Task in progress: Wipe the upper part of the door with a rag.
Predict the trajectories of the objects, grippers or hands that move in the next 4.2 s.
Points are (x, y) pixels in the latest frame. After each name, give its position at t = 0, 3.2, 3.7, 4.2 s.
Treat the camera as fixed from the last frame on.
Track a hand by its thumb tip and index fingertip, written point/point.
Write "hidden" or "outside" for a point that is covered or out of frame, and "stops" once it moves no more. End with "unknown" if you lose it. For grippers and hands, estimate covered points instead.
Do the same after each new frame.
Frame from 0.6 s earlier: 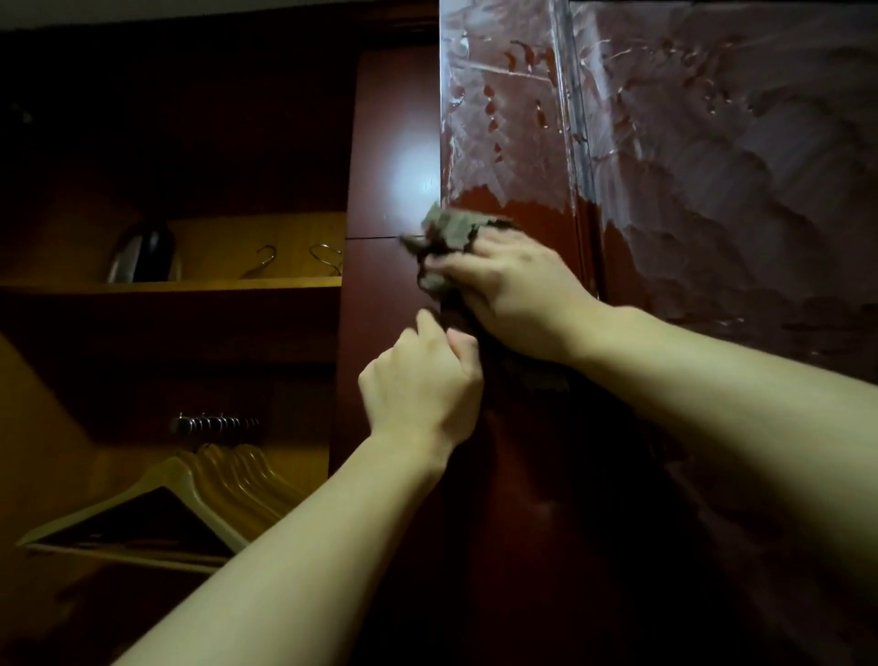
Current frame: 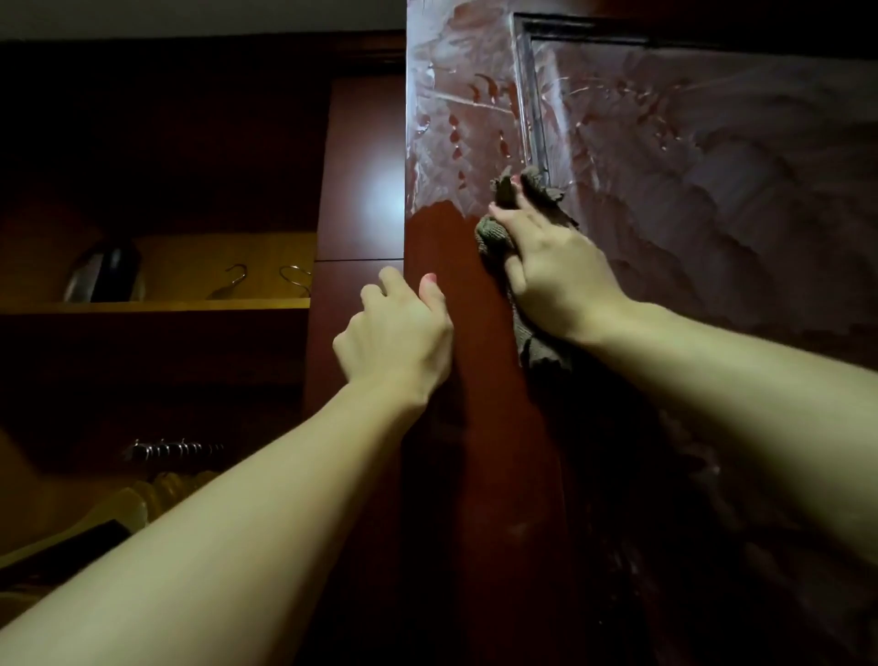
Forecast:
gray-green cleaning rag: (521, 233) (516, 172) (509, 122) (476, 121)
left hand: (427, 273)/(398, 287) (425, 154)/(403, 180) (404, 126)/(395, 156) (410, 128)/(400, 155)
right hand: (502, 252)/(485, 201) (513, 169)/(503, 129) (507, 112)/(501, 80) (460, 123)/(449, 86)

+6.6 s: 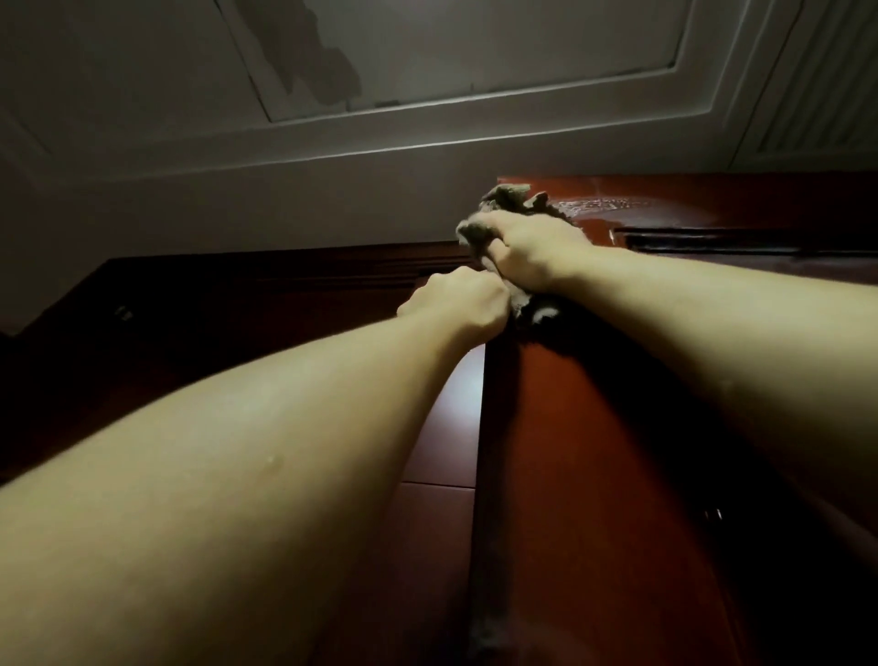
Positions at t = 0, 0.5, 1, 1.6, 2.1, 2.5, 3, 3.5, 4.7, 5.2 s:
gray-green cleaning rag: (505, 233) (602, 232) (694, 231) (611, 246) (693, 266) (697, 370) (650, 281) (751, 290) (794, 434) (727, 322)

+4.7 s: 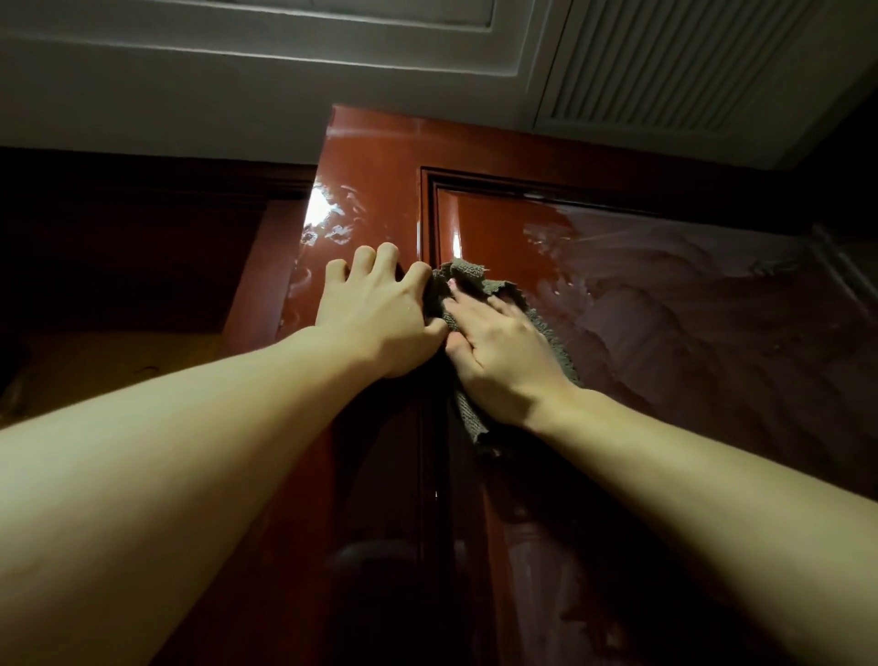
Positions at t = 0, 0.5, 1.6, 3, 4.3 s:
gray-green cleaning rag: (480, 309) (479, 243) (567, 217) (721, 233) (819, 237)
left hand: (444, 308)/(425, 264) (451, 258)/(428, 237) (554, 241)/(537, 216) (733, 257)/(706, 243) (838, 266)/(810, 246)
right hand: (450, 331)/(437, 290) (453, 260)/(441, 234) (562, 217)/(548, 200) (709, 245)/(691, 219) (813, 256)/(794, 235)

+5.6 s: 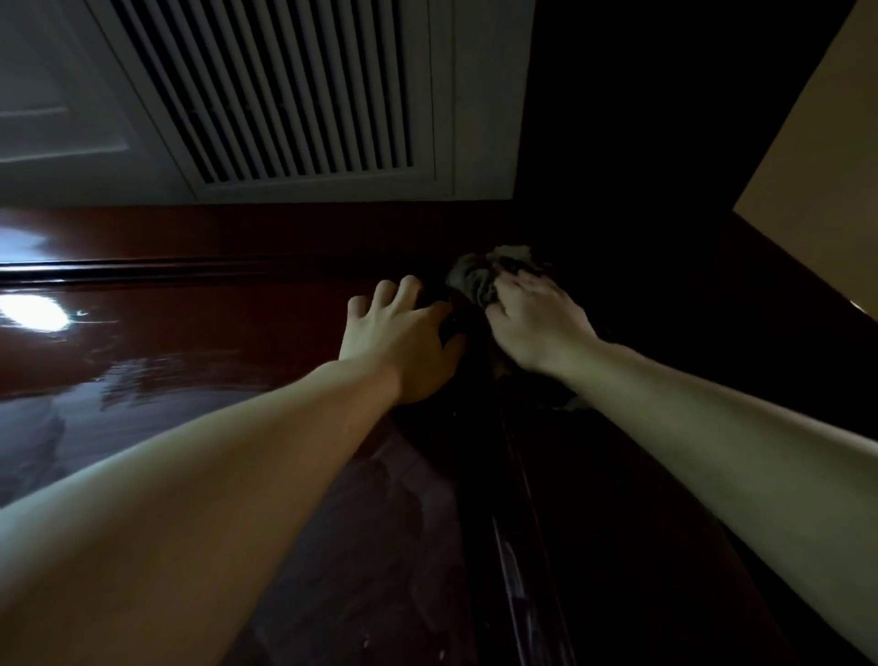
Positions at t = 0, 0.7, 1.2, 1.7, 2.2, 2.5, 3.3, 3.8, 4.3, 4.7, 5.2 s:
gray-green cleaning rag: (494, 286) (478, 393) (478, 373) (542, 410) (588, 493) (512, 490) (393, 402) (308, 390) (233, 391) (60, 458) (82, 428)
left hand: (467, 327)/(455, 294) (367, 337)/(346, 300) (429, 390)/(409, 352) (488, 439)/(475, 392) (509, 474)/(474, 415) (394, 471)/(357, 417) (224, 483)/(209, 422) (93, 535)/(93, 433) outside outside outside
right hand: (488, 295)/(493, 268) (477, 400)/(478, 411) (461, 400)/(447, 352) (543, 454)/(530, 384) (596, 583)/(561, 499) (491, 560)/(490, 494) (374, 414)/(388, 363) (281, 399)/(311, 359) (211, 395)/(232, 346) (38, 490)/(87, 420) (69, 437)/(84, 388)

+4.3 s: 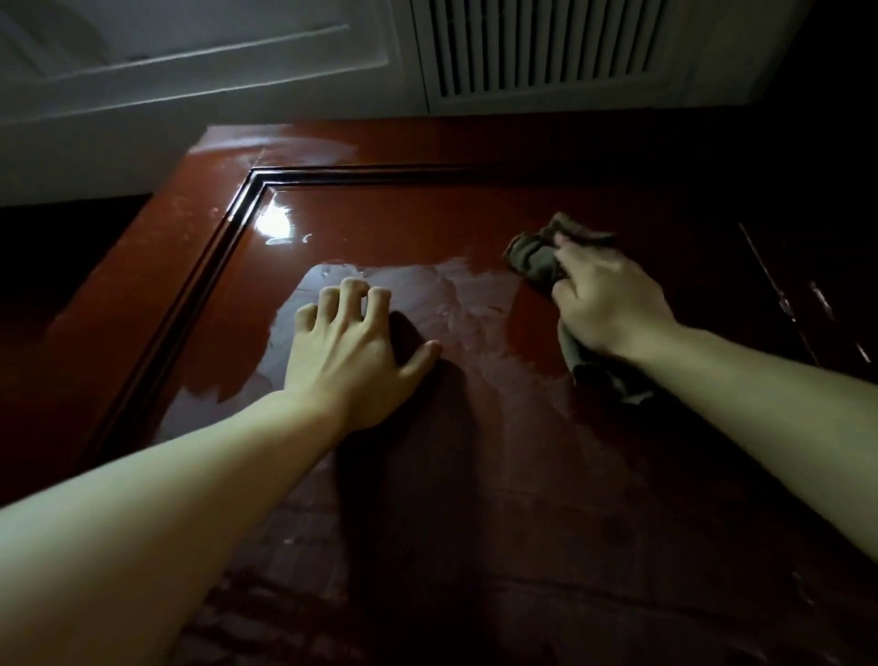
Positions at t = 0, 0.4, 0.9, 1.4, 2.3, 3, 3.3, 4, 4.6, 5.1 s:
gray-green cleaning rag: (560, 272) (463, 306) (459, 289) (464, 267) (390, 323) (357, 268) (299, 293) (274, 335) (209, 367) (189, 371)
left hand: (438, 344)/(385, 287) (388, 351)/(340, 302) (377, 349)/(342, 306) (373, 337)/(343, 304) (309, 327)/(290, 291) (211, 350)/(238, 302) (206, 357)/(239, 304) (172, 375)/(226, 312) (142, 382)/(191, 323) (129, 390)/(176, 332)
right hand: (554, 272)/(550, 236) (472, 322)/(462, 284) (461, 293)/(451, 262) (436, 270)/(458, 256) (377, 291)/(384, 275) (338, 262)/(344, 244) (297, 303)/(293, 279) (261, 346)/(271, 328) (201, 387)/(212, 373) (178, 397)/(194, 391)

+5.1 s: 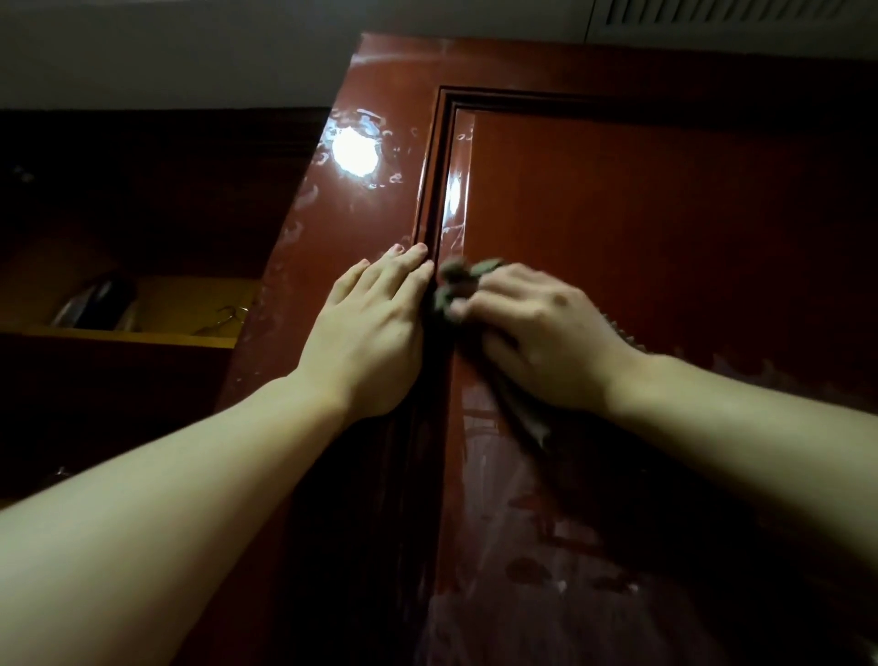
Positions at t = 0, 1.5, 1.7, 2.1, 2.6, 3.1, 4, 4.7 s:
gray-green cleaning rag: (473, 299) (628, 341) (631, 392) (668, 418) (731, 443) (809, 461) outside outside
left hand: (421, 316)/(425, 259) (527, 344)/(513, 303) (555, 353)/(541, 310) (586, 371)/(560, 315) (645, 394)/(609, 331) (712, 399)/(669, 336) (806, 412)/(752, 344) outside/(876, 385)
right hand: (474, 326)/(465, 323) (628, 370)/(608, 342) (634, 429)/(610, 394) (659, 450)/(641, 413) (721, 480)/(697, 440) (792, 487)/(763, 448) outside/(854, 427) outside

